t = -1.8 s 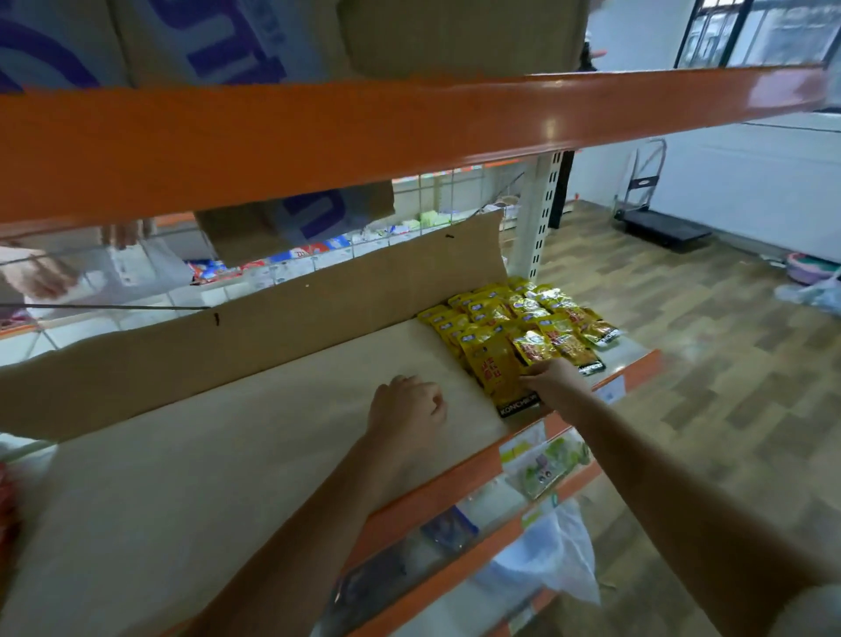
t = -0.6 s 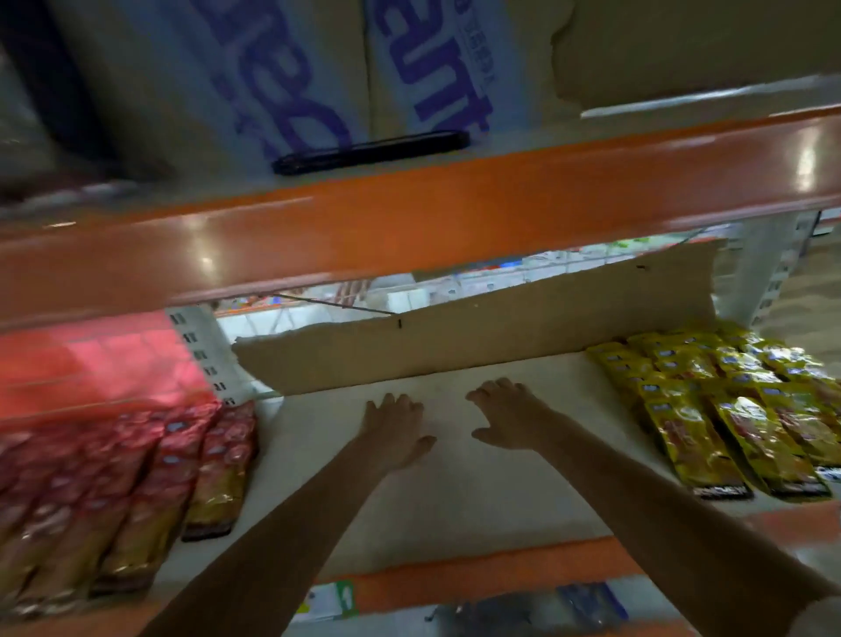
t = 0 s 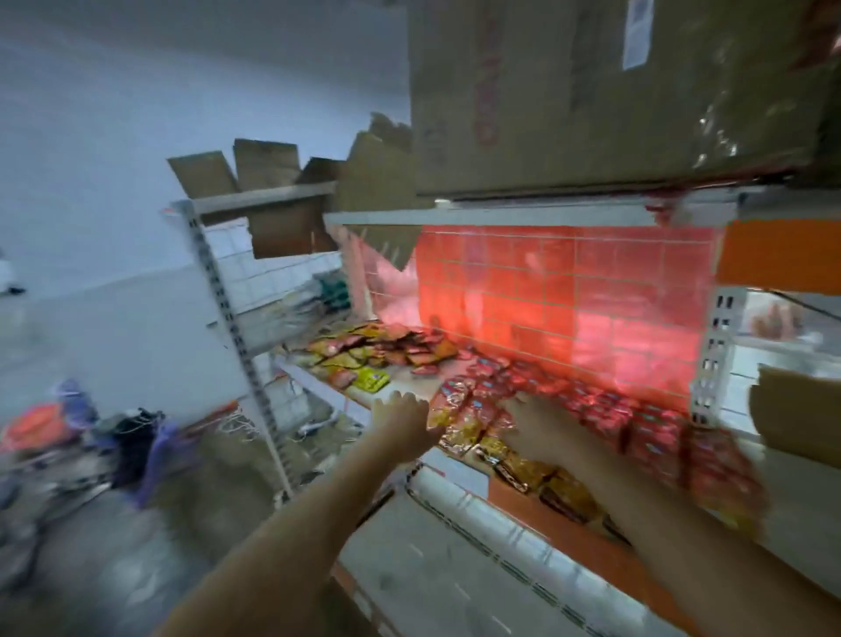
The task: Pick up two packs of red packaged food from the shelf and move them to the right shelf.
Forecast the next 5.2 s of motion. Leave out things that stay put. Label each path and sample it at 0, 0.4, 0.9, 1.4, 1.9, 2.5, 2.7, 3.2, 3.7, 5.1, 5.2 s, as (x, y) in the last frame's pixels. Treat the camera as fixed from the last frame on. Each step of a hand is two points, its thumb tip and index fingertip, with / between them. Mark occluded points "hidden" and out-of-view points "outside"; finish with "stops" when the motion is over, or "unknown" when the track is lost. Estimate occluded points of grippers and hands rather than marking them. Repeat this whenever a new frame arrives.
red snack pack: hidden hidden hidden (342, 359) (347, 364) (342, 347) (346, 351) (351, 354) (351, 353) (364, 358) (364, 359)
red snack pack: hidden hidden hidden (394, 336) (393, 332) (386, 338) (386, 343) (383, 354) (379, 349) (385, 359) (384, 361)
left hand: (444, 426)/(419, 409) (358, 402)/(344, 395) (345, 350)/(340, 347) (324, 354)/(336, 339) (325, 361)/(339, 343) (339, 347)/(339, 346) (345, 352)/(331, 351) (349, 351)/(347, 353) (350, 349)/(348, 350) (362, 327)/(372, 334) (366, 331)/(371, 335)
right hand: (501, 430)/(500, 404) (389, 404)/(393, 382) (390, 339)/(392, 336) (409, 339)/(404, 327) (395, 338)/(396, 331) (366, 349)/(378, 336) (360, 343)/(376, 342) (364, 362)/(377, 356) (378, 356)/(383, 343) (382, 368)/(381, 359) (382, 368)/(381, 362)

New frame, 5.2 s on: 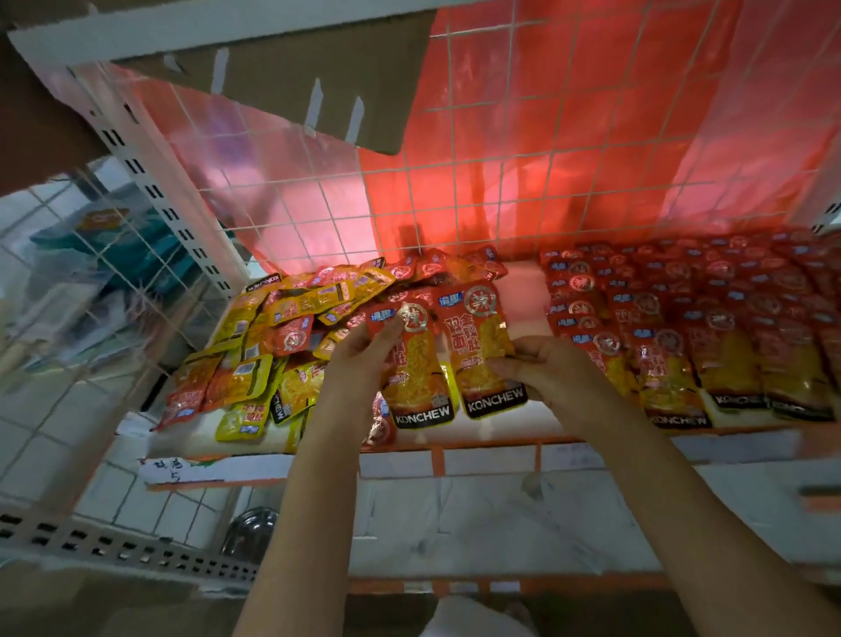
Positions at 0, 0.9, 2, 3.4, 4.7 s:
red snack pack: (411, 364) outside outside outside outside
red snack pack: (478, 349) outside outside outside outside
left hand: (403, 313)/(403, 314) outside outside outside outside
right hand: (486, 364)/(482, 355) outside outside outside outside

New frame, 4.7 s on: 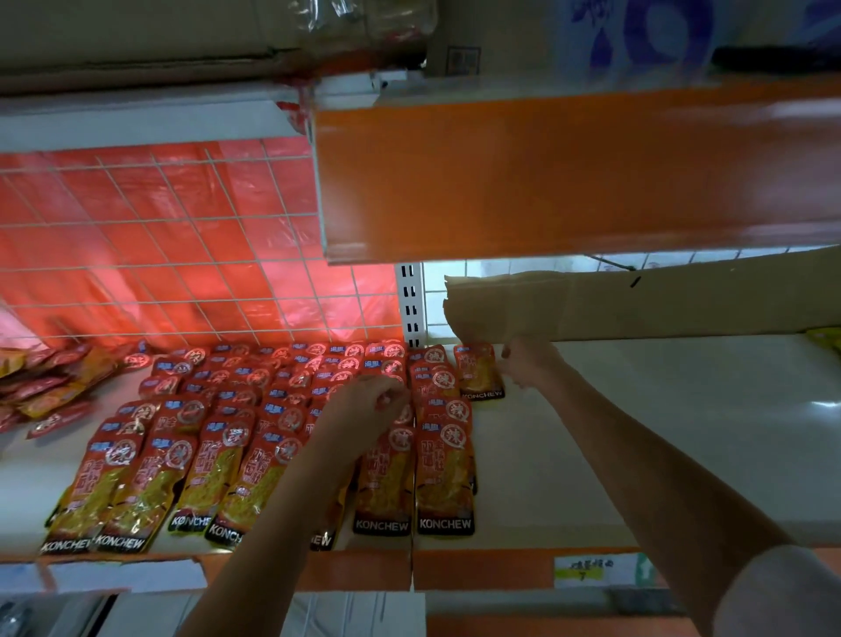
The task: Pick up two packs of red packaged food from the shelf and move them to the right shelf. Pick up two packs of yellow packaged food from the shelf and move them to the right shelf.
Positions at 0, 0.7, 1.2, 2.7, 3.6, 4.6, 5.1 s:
left hand: (406, 393)/(409, 391) (62, 515)/(22, 499) outside outside outside outside outside
right hand: (492, 362)/(507, 370) (134, 469)/(140, 436) outside outside outside outside outside

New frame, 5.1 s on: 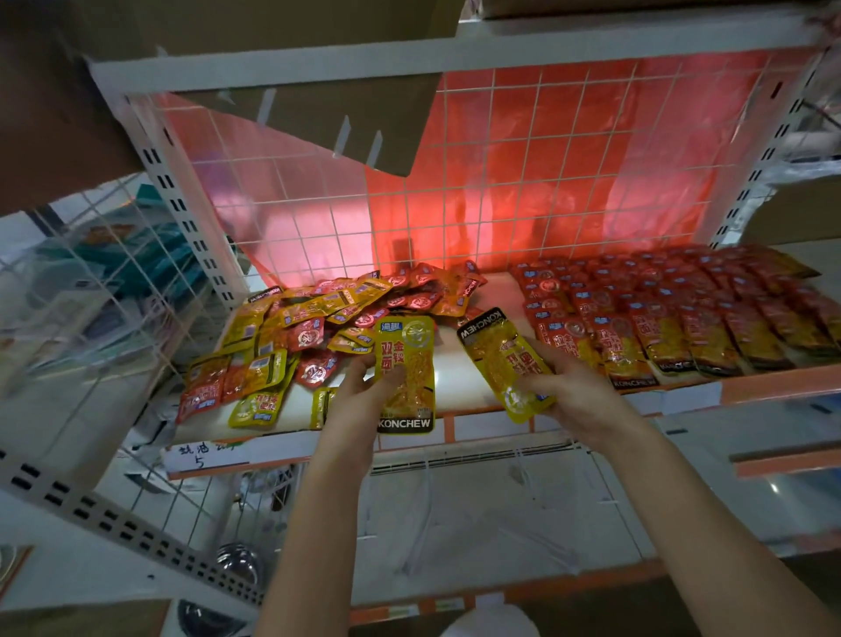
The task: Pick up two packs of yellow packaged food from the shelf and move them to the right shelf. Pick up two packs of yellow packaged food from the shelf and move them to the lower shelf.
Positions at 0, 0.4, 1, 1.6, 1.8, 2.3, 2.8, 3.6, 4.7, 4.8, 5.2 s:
yellow snack pack: (405, 374) (410, 372) (420, 372) (613, 388) (743, 413) outside outside outside outside outside outside
yellow snack pack: (507, 364) (521, 363) (507, 364) (688, 410) outside outside outside outside outside outside outside
left hand: (411, 360)/(396, 348) (415, 356)/(390, 343) (421, 367)/(414, 346) (605, 348)/(619, 345) (763, 362)/(720, 354) outside outside outside outside outside outside
right hand: (508, 386)/(494, 344) (528, 350)/(529, 339) (500, 382)/(484, 364) (694, 429)/(675, 427) outside outside outside outside outside outside outside

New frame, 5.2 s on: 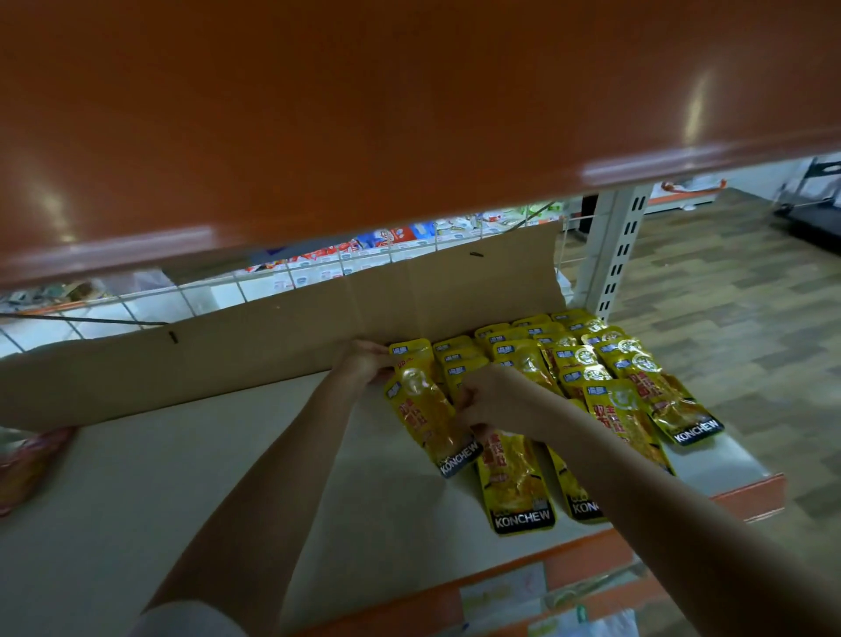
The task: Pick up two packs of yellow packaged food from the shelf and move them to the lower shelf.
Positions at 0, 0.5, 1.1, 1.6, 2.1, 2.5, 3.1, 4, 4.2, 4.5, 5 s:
yellow snack pack: (431, 420) (428, 399) (427, 394) (426, 394) (426, 394) (426, 394) hidden hidden hidden hidden hidden
left hand: (401, 363)/(398, 360) (402, 359)/(402, 356) (395, 359)/(393, 360) (396, 357)/(395, 358) (386, 362)/(391, 358) (372, 388)/(364, 363) outside unknown
right hand: (458, 421)/(459, 418) (465, 381)/(469, 389) (450, 391)/(454, 389) (447, 376)/(454, 387) (456, 362)/(453, 362) (426, 373)/(422, 349) (102, 601)/(88, 544) outside outside outside outside

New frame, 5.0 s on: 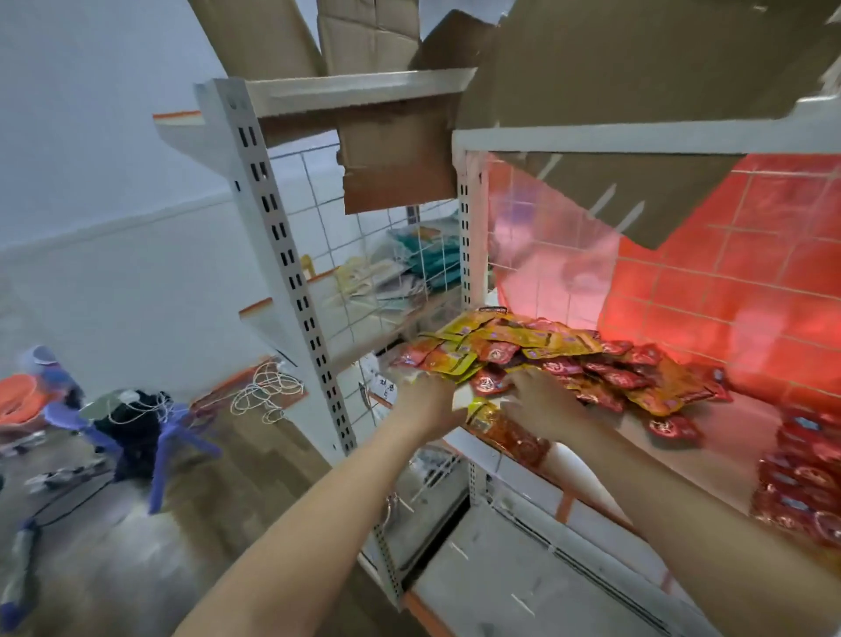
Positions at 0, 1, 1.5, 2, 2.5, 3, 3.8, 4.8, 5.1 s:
yellow snack pack: hidden (531, 337) (516, 314) (491, 321) (489, 340) (487, 338) (502, 336) outside outside
yellow snack pack: hidden (558, 346) (563, 332) (544, 339) (555, 344) (545, 353) (566, 359) outside hidden
left hand: (465, 407)/(449, 390) (538, 350)/(529, 331) (523, 304)/(520, 302) (503, 305)/(519, 319) (491, 318)/(507, 331) (487, 355)/(493, 339) (488, 331)/(497, 325) outside outside
right hand: (495, 404)/(501, 384) (582, 355)/(571, 334) (585, 343)/(577, 337) (542, 347)/(536, 358) (551, 361)/(548, 354) (541, 373)/(537, 362) (554, 378)/(549, 369) outside unknown

